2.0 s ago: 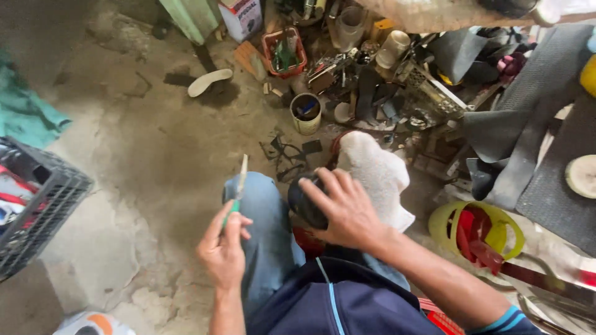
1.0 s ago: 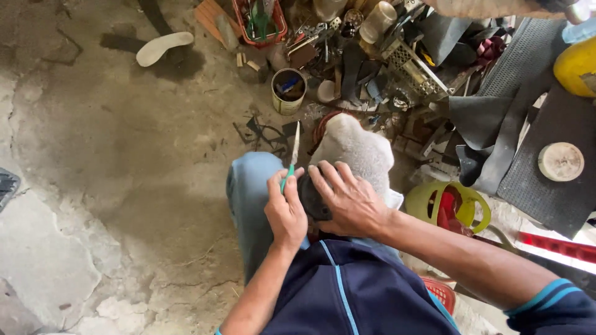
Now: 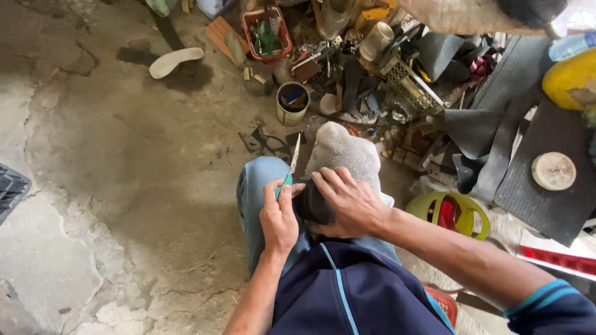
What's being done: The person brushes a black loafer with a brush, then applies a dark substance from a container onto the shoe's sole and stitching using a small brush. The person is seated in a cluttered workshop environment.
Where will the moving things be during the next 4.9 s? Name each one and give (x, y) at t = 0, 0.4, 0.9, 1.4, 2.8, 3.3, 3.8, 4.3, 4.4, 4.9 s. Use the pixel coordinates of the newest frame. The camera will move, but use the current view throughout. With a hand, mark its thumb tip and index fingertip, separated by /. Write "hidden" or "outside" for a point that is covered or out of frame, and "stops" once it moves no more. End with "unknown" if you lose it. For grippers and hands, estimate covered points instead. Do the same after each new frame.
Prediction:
green-handled scissor blade: (290, 173) (307, 161) (309, 168) (311, 162) (288, 154) (288, 213) (315, 204) (303, 206) (284, 211) (261, 217)
black round container: (313, 202) (328, 199) (324, 203) (327, 203) (312, 205) (307, 195) stops
round dark container lid: (318, 203) (340, 204) (344, 206) (360, 209) (513, 171) stops
left hand: (285, 187)/(288, 180) (303, 172)/(308, 172) (300, 176)/(309, 178) (303, 171)/(310, 173) (282, 165)/(282, 159) (290, 215)/(287, 209) (321, 202)/(320, 201) (305, 204)/(306, 205) (274, 206)/(279, 205) (240, 207)/(249, 216)
right hand: (324, 231)/(314, 177) (348, 229)/(330, 190) (333, 232)/(344, 178) (355, 233)/(351, 177) (317, 227)/(327, 179) (327, 226)/(348, 167) (343, 216)/(366, 172) (365, 215)/(377, 175) (368, 216)/(377, 177) (396, 199)/(392, 195)

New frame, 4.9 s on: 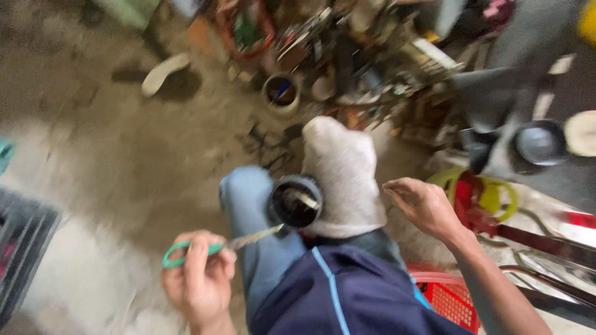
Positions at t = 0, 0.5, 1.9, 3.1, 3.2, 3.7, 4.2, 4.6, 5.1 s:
green-handled scissor blade: (226, 246) (228, 234) (338, 193) (343, 176) (345, 176) (354, 188) (347, 204) (353, 186) (358, 185)
black leather loafer: hidden outside (381, 188) (377, 183) stops
left hand: (201, 241)/(214, 246) (223, 234)/(203, 225) (336, 198)/(334, 189) (342, 181)/(343, 175) (344, 181)/(346, 175) (355, 195)/(356, 185) (348, 213)/(350, 203) (353, 195)/(356, 185) (358, 195)/(360, 185)
right hand: (390, 195)/(386, 191) outside (387, 196)/(377, 194) (374, 195)/(361, 190) (374, 194)/(362, 186) (370, 202)/(367, 204) (369, 201)/(370, 211) (371, 202)/(363, 201) (375, 201)/(370, 201)

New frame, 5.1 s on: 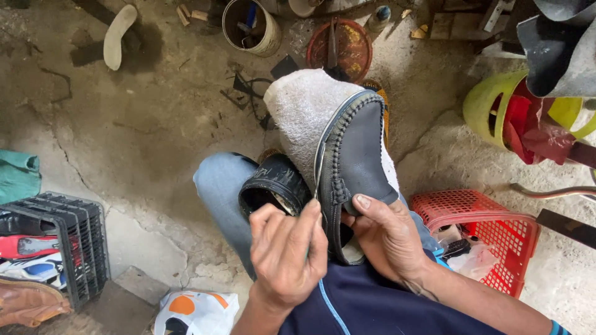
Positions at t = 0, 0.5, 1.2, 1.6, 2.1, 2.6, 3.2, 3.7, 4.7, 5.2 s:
green-handled scissor blade: (315, 202) (231, 278) (260, 240) (262, 237) (251, 241) (179, 303) (289, 202) (302, 175) (318, 203) (319, 231)
left hand: (316, 217)/(316, 203) (234, 288)/(219, 294) (262, 239)/(265, 238) (265, 237)/(267, 235) (250, 244)/(262, 249) (154, 316)/(164, 315) (290, 216)/(288, 206) (301, 189)/(302, 182) (318, 217)/(316, 204) (322, 248)/(317, 233)
right hand: (357, 198)/(349, 200) (376, 199)/(366, 190) (373, 203)/(361, 196) (371, 204)/(360, 184) (369, 204)/(359, 188) (365, 201)/(361, 210) (355, 199)/(337, 199) (354, 198)/(341, 204) (361, 197)/(355, 209) (366, 195)/(353, 200)

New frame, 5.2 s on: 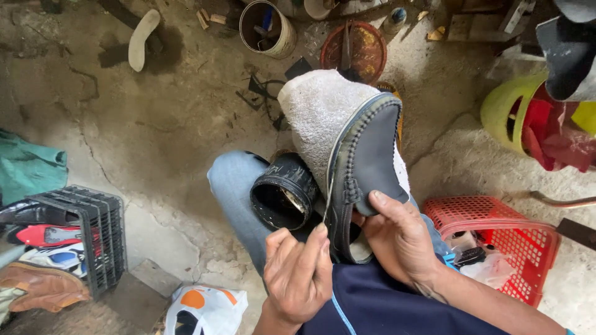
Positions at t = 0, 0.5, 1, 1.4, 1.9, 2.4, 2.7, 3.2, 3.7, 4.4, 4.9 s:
green-handled scissor blade: (323, 226) (303, 240) (321, 215) (317, 238) (285, 194) (294, 156) (290, 152) (300, 183) (328, 212) (337, 227) (337, 231)
black leather loafer: (362, 176) (367, 179) (367, 178) (364, 176) (364, 179) (361, 177) (360, 175) (359, 175) (363, 176) (366, 192) (365, 190)
left hand: (326, 243)/(321, 227) (304, 255)/(301, 243) (325, 229)/(320, 211) (319, 254)/(316, 240) (294, 212)/(281, 196) (301, 167)/(295, 158) (297, 162)/(292, 154) (304, 193)/(303, 185) (338, 226)/(331, 213) (345, 241)/(342, 230) (345, 243)/(340, 234)
right hand: (372, 192)/(358, 197) (390, 194)/(383, 188) (380, 195)/(364, 182) (377, 194)/(359, 187) (377, 196)/(355, 187) (371, 199)/(356, 177) (369, 198)/(352, 177) (369, 197)/(351, 181) (374, 197)/(357, 197) (401, 188)/(445, 102) (352, 195)/(425, 108)

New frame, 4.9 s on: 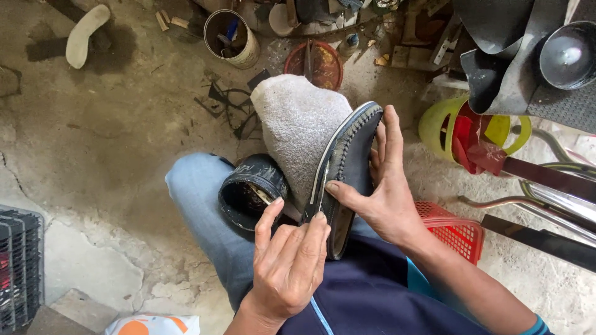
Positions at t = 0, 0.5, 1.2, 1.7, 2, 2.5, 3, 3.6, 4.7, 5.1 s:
green-handled scissor blade: (319, 215) (304, 220) (295, 225) (279, 155) (281, 143) (276, 146) (293, 182) (314, 193) (316, 120) (343, 60)
black leather loafer: (344, 177) (341, 177) (335, 176) (339, 175) (339, 172) (338, 171) (335, 170) (338, 173) (337, 179) (331, 177)
left hand: (326, 226)/(323, 217) (309, 230)/(306, 221) (299, 236)/(296, 230) (285, 171)/(280, 155) (289, 150)/(283, 143) (282, 152)/(278, 146) (297, 189)/(294, 184) (321, 203)/(318, 195) (329, 110)/(304, 125) (357, 54)/(329, 74)
right hand: (329, 184)/(390, 106) (316, 183)/(377, 112) (314, 182)/(367, 112) (319, 184)/(362, 107) (321, 184)/(360, 108) (318, 184)/(358, 107) (315, 183)/(357, 108) (317, 184)/(363, 110) (306, 194)/(352, 121) (305, 195)/(344, 125)

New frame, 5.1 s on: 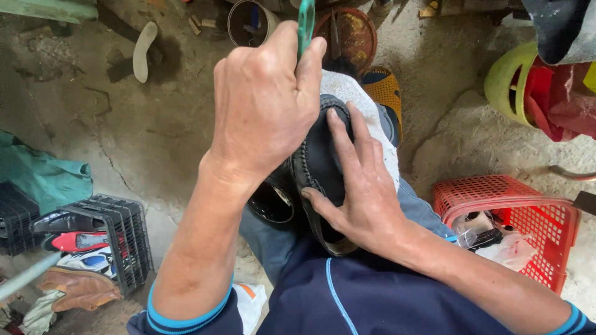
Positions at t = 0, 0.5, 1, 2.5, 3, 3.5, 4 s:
green-handled scissor blade: (304, 51) (245, 175) (260, 177) (304, 236) (310, 238) (307, 228) (331, 198)
black leather loafer: (326, 173) (338, 171) (334, 171) (340, 172) (340, 171) (347, 177) (350, 172)
left hand: (318, 42)/(292, 70) (238, 183)/(240, 171) (262, 185)/(257, 177) (307, 254)/(305, 241) (318, 255)/(313, 241) (316, 239)/(307, 235) (338, 214)/(333, 200)
right hand: (306, 191)/(334, 115) (322, 190)/(344, 102) (319, 190)/(340, 101) (326, 186)/(362, 102) (326, 183)/(364, 101) (331, 189)/(379, 107) (329, 188)/(383, 111)

